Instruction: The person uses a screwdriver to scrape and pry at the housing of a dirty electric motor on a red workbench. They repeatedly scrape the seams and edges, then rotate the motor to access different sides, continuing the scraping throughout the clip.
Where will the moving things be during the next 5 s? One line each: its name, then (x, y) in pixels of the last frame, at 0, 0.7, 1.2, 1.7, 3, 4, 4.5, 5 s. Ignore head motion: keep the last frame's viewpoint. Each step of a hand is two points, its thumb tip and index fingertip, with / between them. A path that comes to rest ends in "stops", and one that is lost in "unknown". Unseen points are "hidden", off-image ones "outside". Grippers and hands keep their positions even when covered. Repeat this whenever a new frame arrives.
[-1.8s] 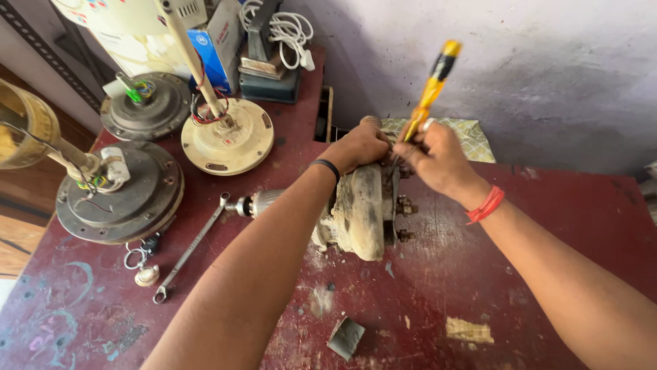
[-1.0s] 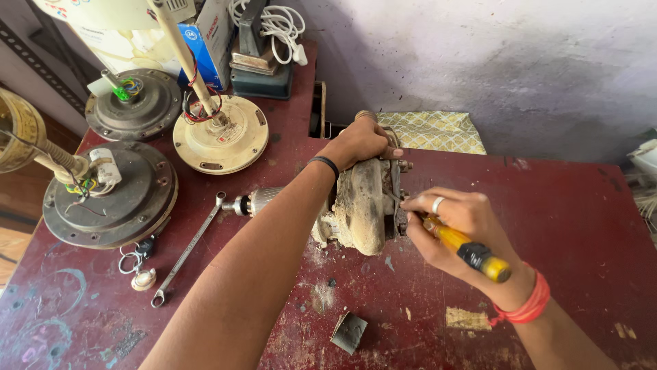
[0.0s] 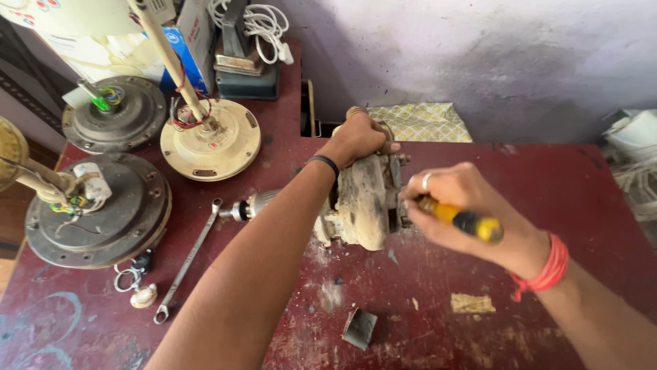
yellow screwdriver with black tape: (450, 214) (429, 216) (436, 216) (441, 246) (453, 223) (463, 188) (476, 236) (446, 240)
dirty electric motor: (360, 195) (357, 194) (361, 193) (359, 192) (354, 189) (355, 190) (365, 186) (363, 179)
left hand: (395, 145)/(380, 139) (396, 147)/(379, 144) (398, 143)/(380, 140) (391, 151)/(396, 144) (402, 179)/(385, 169) (401, 171)/(388, 163) (385, 142)/(389, 142) (375, 129)/(387, 137)
right hand: (405, 205)/(400, 206) (408, 212)/(406, 204) (401, 203)/(398, 203) (414, 224)/(418, 214) (411, 206)/(426, 208) (418, 185)/(424, 184) (433, 219)/(441, 219) (448, 235)/(453, 236)

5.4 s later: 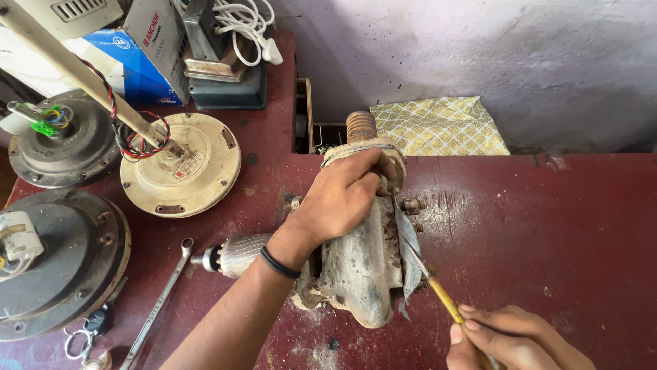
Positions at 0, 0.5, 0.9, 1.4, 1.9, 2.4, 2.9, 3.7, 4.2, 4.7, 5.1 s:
yellow screwdriver with black tape: (457, 314) (458, 312) (477, 360) outside outside outside outside outside outside outside outside
dirty electric motor: (355, 249) (360, 244) (369, 298) (347, 338) (346, 324) (354, 311) (354, 311) (354, 311) (354, 311) (354, 311) (353, 317)
left hand: (372, 177)/(386, 175) (370, 176)/(378, 175) (387, 207)/(391, 199) (365, 242)/(401, 206) (367, 231)/(389, 180) (383, 144)/(390, 138) (395, 211)/(400, 168) (384, 210)/(396, 168) (380, 195)/(386, 165) (362, 190)/(388, 174) (388, 247)/(407, 203)
right hand: (452, 325)/(464, 330) (482, 340)/(480, 325) (429, 315)/(446, 318) outside outside outside outside (562, 367)/outside outside outside/(549, 365) (466, 365)/(469, 342)

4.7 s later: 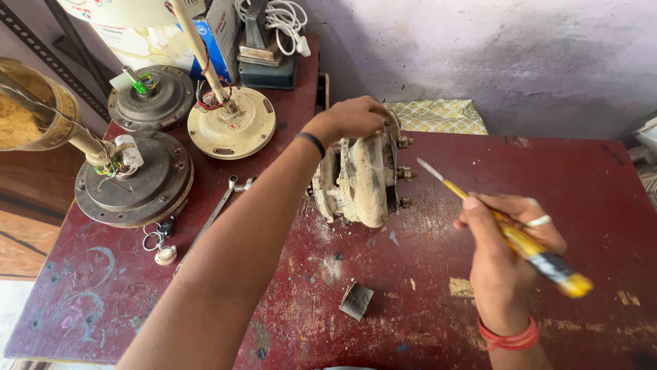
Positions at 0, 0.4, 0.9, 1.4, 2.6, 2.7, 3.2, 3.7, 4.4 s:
yellow screwdriver with black tape: (510, 232) (456, 211) (432, 195) (433, 193) (418, 204) (412, 198) (412, 206) (416, 225) (424, 193)
left hand: (372, 131)/(392, 124) (389, 163)/(404, 133) (386, 189)/(403, 123) (377, 166)/(400, 116) (376, 147)/(394, 115) stops
right hand: (476, 205)/(484, 201) (432, 197)/(434, 181) (409, 183)/(413, 179) (408, 180)/(413, 179) (398, 183)/(406, 185) (393, 184)/(400, 187) (395, 196)/(401, 196) (398, 189)/(402, 196) (406, 185)/(414, 183)

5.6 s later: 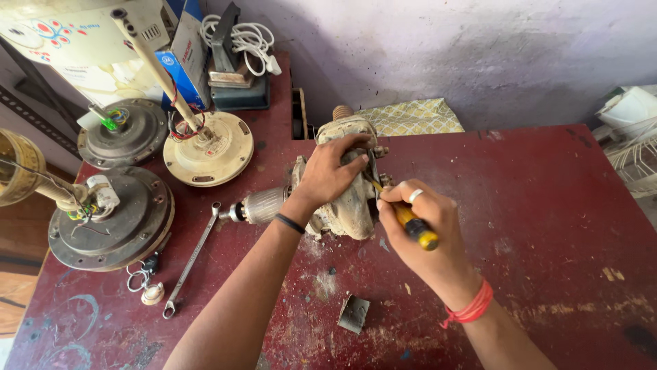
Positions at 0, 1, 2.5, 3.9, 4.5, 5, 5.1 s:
yellow screwdriver with black tape: (406, 216) (495, 243) (481, 232) (500, 232) (512, 161) (456, 175) (445, 187)
left hand: (364, 157)/(367, 137) (374, 120)/(371, 118) (364, 136)/(376, 114) (385, 132)/(397, 105) (389, 197)/(380, 166) (392, 191)/(380, 144) (394, 192)/(383, 145)
right hand: (381, 203)/(387, 202) (469, 221)/(469, 219) (460, 218)/(459, 215) (470, 225)/(481, 212) (492, 156)/(498, 147) (417, 168)/(424, 161) (410, 180)/(417, 173)

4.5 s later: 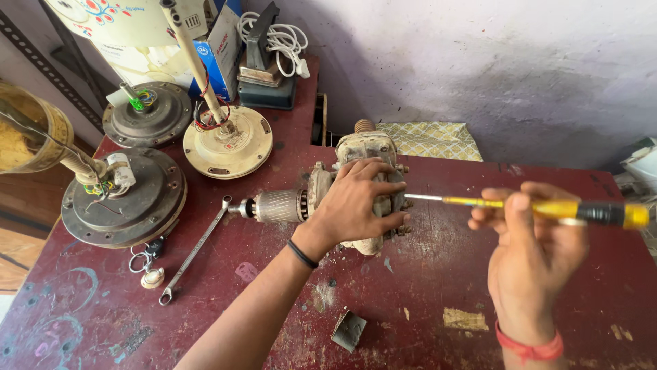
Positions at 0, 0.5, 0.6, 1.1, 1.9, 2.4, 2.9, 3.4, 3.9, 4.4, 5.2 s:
yellow screwdriver with black tape: (539, 208) (477, 212) (463, 221) (416, 231) (431, 238) (417, 230) (420, 228) (425, 224) (424, 235) (428, 251) (434, 238)
left hand: (403, 221)/(398, 188) (407, 215)/(400, 165) (408, 217)/(403, 166) (398, 213)/(401, 169) (389, 223)/(400, 173) (391, 219)/(401, 173) (392, 219)/(403, 172) (393, 220)/(403, 172) (389, 209)/(402, 172) (379, 164)/(405, 165) (386, 182)/(386, 153)
right hand: (518, 199)/(525, 191) (437, 198)/(446, 192) (427, 208)/(436, 203) (396, 218)/(397, 205) (404, 221)/(406, 214) (399, 223)/(400, 212) (399, 222)/(402, 214) (401, 212)/(405, 207) (406, 224)/(406, 219) (403, 230)/(402, 222) (409, 224)/(412, 218)

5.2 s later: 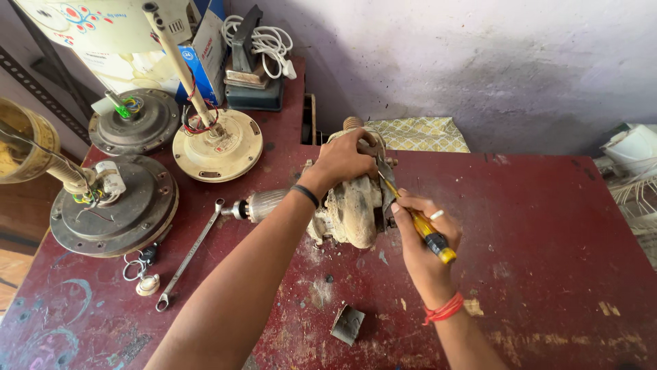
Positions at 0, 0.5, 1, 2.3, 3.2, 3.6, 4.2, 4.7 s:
yellow screwdriver with black tape: (421, 224) (500, 237) (502, 234) (458, 206) (460, 212) (462, 182) (450, 199) (450, 210)
left hand: (373, 174)/(372, 146) (368, 142)/(377, 136) (381, 200)/(378, 182) (389, 209)/(385, 171) (386, 215)/(381, 175) stops
right hand: (397, 211)/(400, 206) (483, 223)/(480, 220) (479, 223)/(487, 213) (413, 194)/(416, 188) (409, 184)/(408, 189) (418, 176)/(422, 186) (406, 182)/(410, 194) (410, 187)/(411, 195)

